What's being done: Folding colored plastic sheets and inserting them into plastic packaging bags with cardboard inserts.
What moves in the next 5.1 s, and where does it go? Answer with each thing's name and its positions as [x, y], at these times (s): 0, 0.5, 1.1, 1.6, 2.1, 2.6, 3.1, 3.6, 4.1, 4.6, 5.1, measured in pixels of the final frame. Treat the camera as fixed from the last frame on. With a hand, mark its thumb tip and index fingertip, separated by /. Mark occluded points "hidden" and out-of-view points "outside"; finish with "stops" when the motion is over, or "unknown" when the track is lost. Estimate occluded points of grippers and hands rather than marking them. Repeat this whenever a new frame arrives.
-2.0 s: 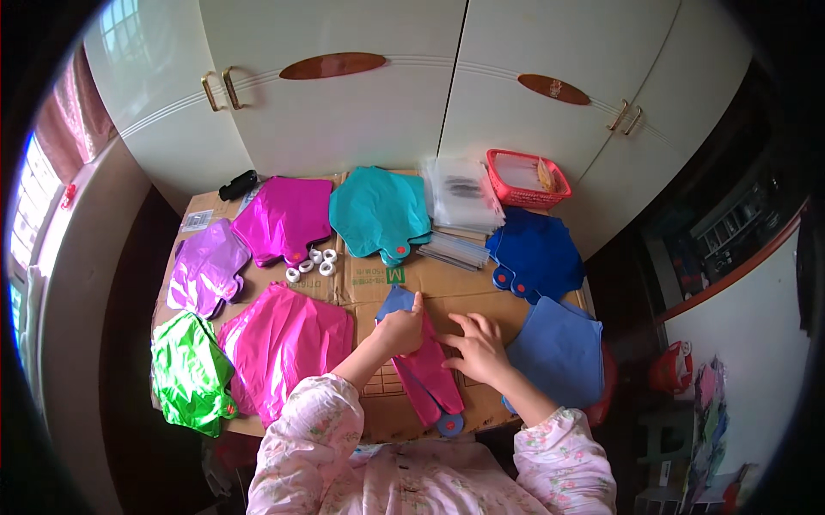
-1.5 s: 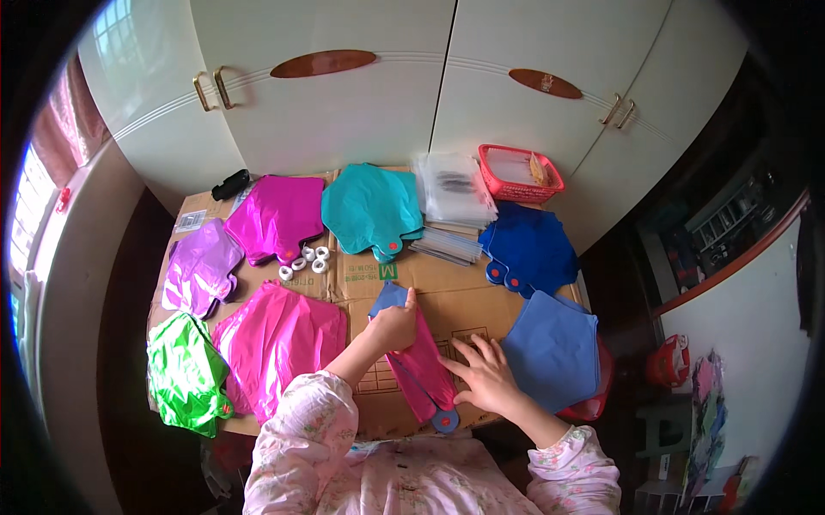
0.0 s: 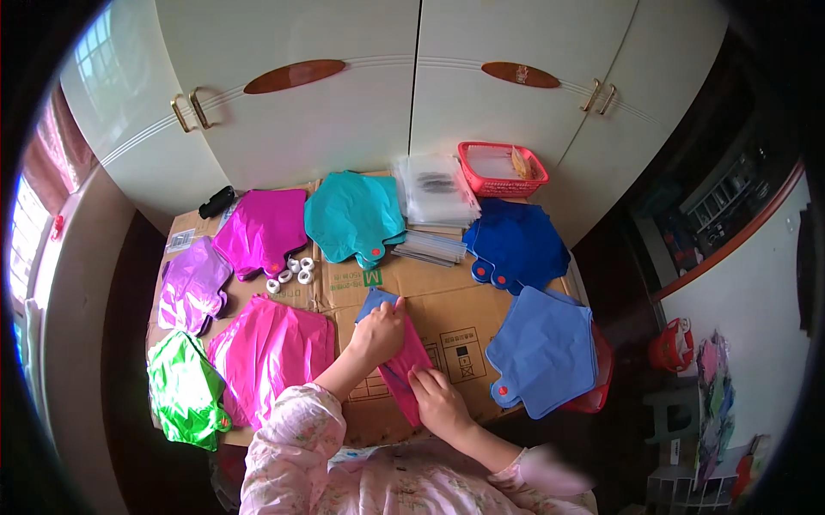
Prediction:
left hand: [393, 326]/[397, 299] [399, 325]/[399, 298] [399, 323]/[400, 299] [398, 324]/[400, 297] [375, 386]/[379, 361] [386, 396]/[380, 367] [369, 351]/[360, 325] [412, 362]/[409, 330] [380, 340]/[353, 305] [387, 369]/[366, 360] [382, 371]/[368, 366]
right hand: [420, 393]/[411, 376] [424, 337]/[417, 324] [449, 398]/[427, 358] [416, 391]/[406, 381] [414, 390]/[403, 377] [410, 392]/[402, 380] [408, 390]/[399, 379] [411, 390]/[402, 378] [412, 391]/[401, 379] [408, 394]/[397, 381] [407, 391]/[402, 374]

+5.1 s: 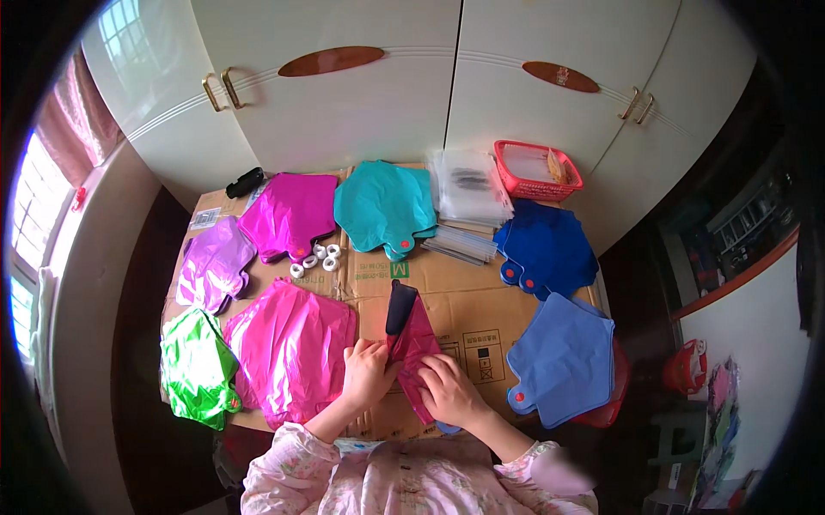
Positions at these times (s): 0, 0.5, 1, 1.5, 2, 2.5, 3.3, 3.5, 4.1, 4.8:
pink and blue foil sheet bundle: [418, 353] [418, 355] [418, 354] [419, 363] [432, 376] [441, 384] [441, 389] [440, 390] stops
left hand: [400, 365]/[387, 359] [403, 365]/[389, 362] [405, 369]/[388, 363] [406, 371]/[393, 369] [400, 379]/[411, 363] [401, 383]/[412, 364] [396, 390]/[413, 367] [394, 391]/[413, 367] stops
right hand: [423, 388]/[420, 371] [426, 387]/[423, 376] [424, 385]/[425, 367] [424, 384]/[435, 358] [423, 385]/[428, 367] [423, 394]/[432, 367] [431, 391]/[438, 356] [441, 393]/[439, 360] [441, 358]/[429, 352] [427, 386]/[417, 354]

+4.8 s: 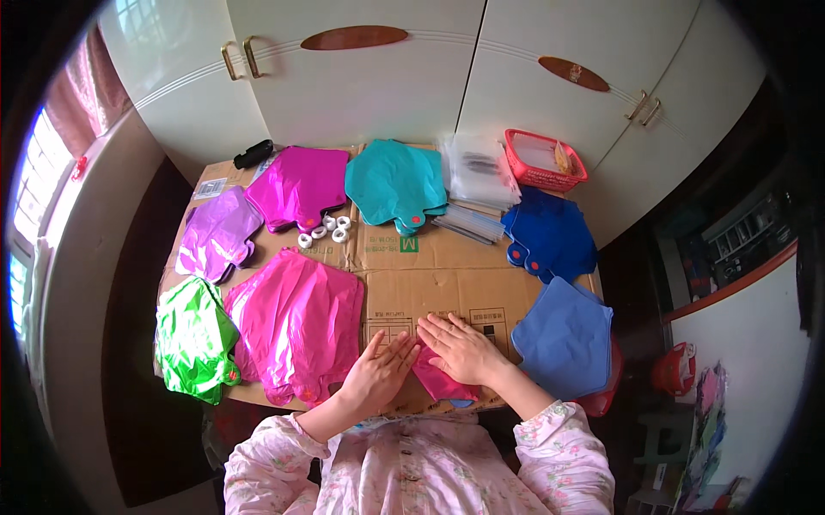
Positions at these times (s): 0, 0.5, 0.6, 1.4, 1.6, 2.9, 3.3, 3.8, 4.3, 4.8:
pink and blue foil sheet bundle: [443, 372] [440, 372] [440, 372] [438, 400] [438, 401] [422, 355] [426, 356] [430, 359] stops
left hand: [399, 373]/[416, 345] [424, 418]/[435, 386] [423, 418]/[439, 393] [417, 426]/[427, 417] [418, 427]/[426, 418] [395, 353]/[397, 352] [402, 350]/[405, 349] [402, 346]/[401, 335] [405, 356]/[400, 348] [407, 350]/[404, 336]
right hand: [431, 362]/[422, 329] [430, 364]/[419, 330] [431, 364]/[419, 330] [421, 399]/[402, 376] [423, 395]/[403, 370] [447, 347]/[446, 341] [446, 341]/[447, 333] [445, 335]/[447, 329] [455, 335]/[449, 330] [445, 336]/[449, 323]

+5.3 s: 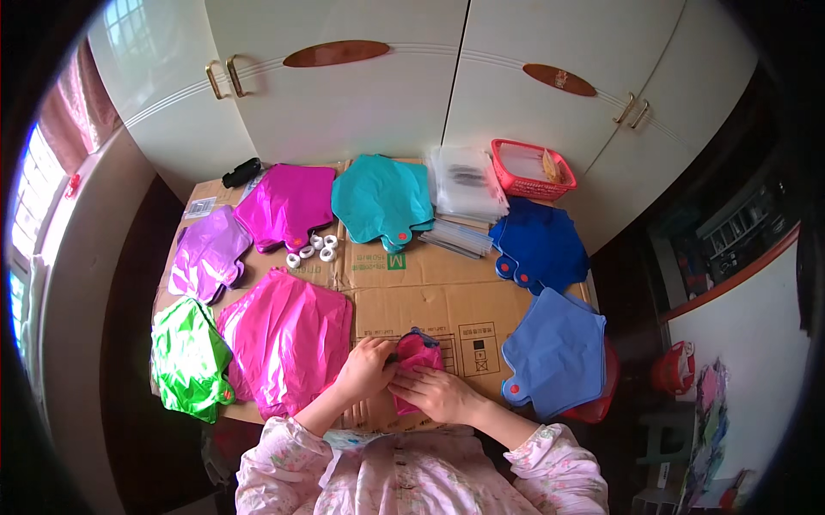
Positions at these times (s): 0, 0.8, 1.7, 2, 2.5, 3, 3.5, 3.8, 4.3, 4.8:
pink and blue foil sheet bundle: [418, 373] [421, 377] [422, 390] stops
left hand: [394, 364]/[395, 350] [399, 368]/[394, 355] [391, 388]/[395, 379] [395, 400]/[393, 390] [391, 397]/[396, 378] [419, 414]/[408, 373] [398, 402]/[383, 377] [438, 294]/[440, 255] [451, 294]/[447, 253] [450, 291]/[445, 251]
right hand: [413, 400]/[393, 384] [437, 352]/[436, 336] [439, 368]/[441, 368] [435, 376]/[434, 366] [426, 383]/[424, 369] [424, 401]/[420, 371] [407, 422]/[417, 374] [403, 428]/[413, 382] stops

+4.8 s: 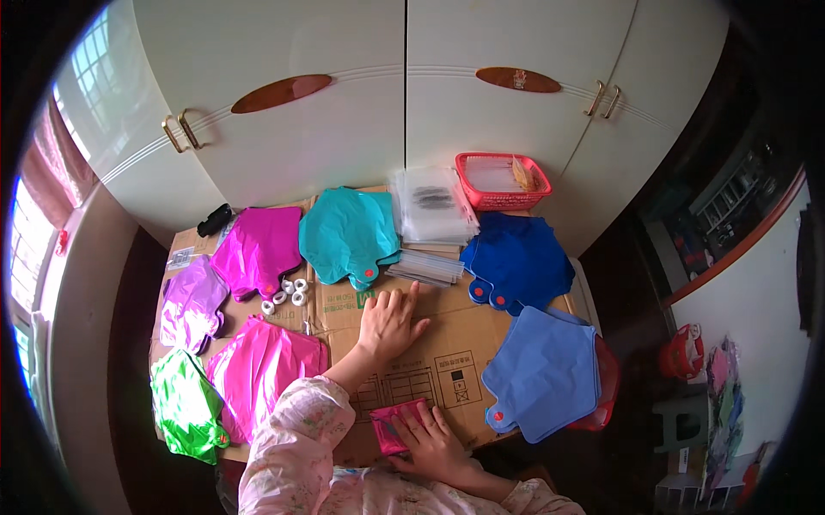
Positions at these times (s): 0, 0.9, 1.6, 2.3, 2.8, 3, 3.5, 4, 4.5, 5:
pink and blue foil sheet bundle: [401, 426] [399, 425] [409, 406] [380, 373] [379, 372] [381, 370] [387, 378] stops
left hand: [426, 321]/[415, 282] [414, 297]/[416, 291] [351, 422]/[352, 406] [377, 430]/[376, 402] [388, 430]/[384, 396] [393, 433]/[391, 396] [398, 440]/[395, 404] [404, 445]/[397, 407] stops
right hand: [391, 457]/[394, 418] [391, 457]/[395, 417] [413, 414]/[419, 410] [382, 379]/[387, 348] [380, 375]/[390, 347] [376, 362]/[359, 344] [381, 373]/[361, 353] [385, 377]/[363, 364] [385, 376]/[364, 364] [408, 399]/[385, 348]

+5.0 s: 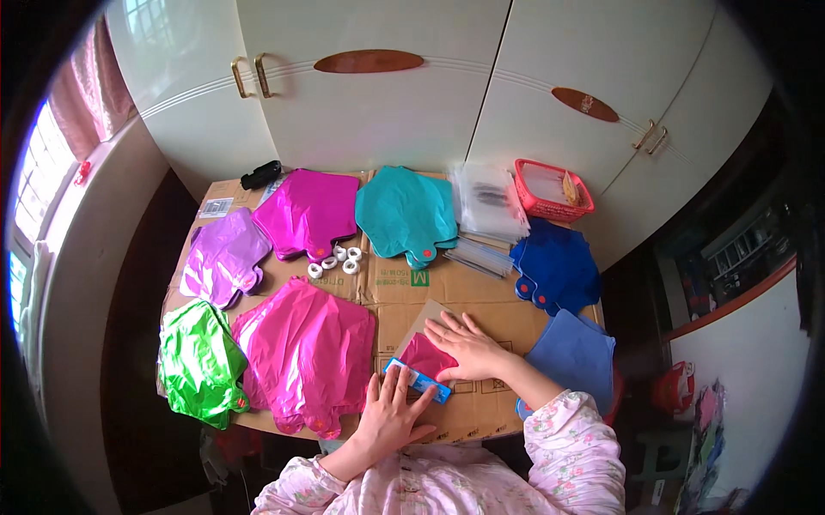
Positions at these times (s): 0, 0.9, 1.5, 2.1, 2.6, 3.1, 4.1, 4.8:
small white ribbon roll: [351, 267] [351, 267] [351, 267] [373, 282] [429, 345] hidden hidden hidden
left hand: [434, 426]/[436, 387] [433, 427]/[435, 388] [435, 426]/[436, 386] [439, 430]/[440, 393] [435, 431]/[440, 393] [434, 431]/[442, 394] [433, 429]/[441, 393] [417, 414]/[428, 394]
right hand: [441, 382]/[426, 330] [447, 377]/[425, 334] [401, 313]/[396, 280] [378, 284]/[381, 285] [434, 350]/[441, 332] [427, 364]/[423, 357] [419, 369]/[419, 363] [421, 365]/[427, 352]

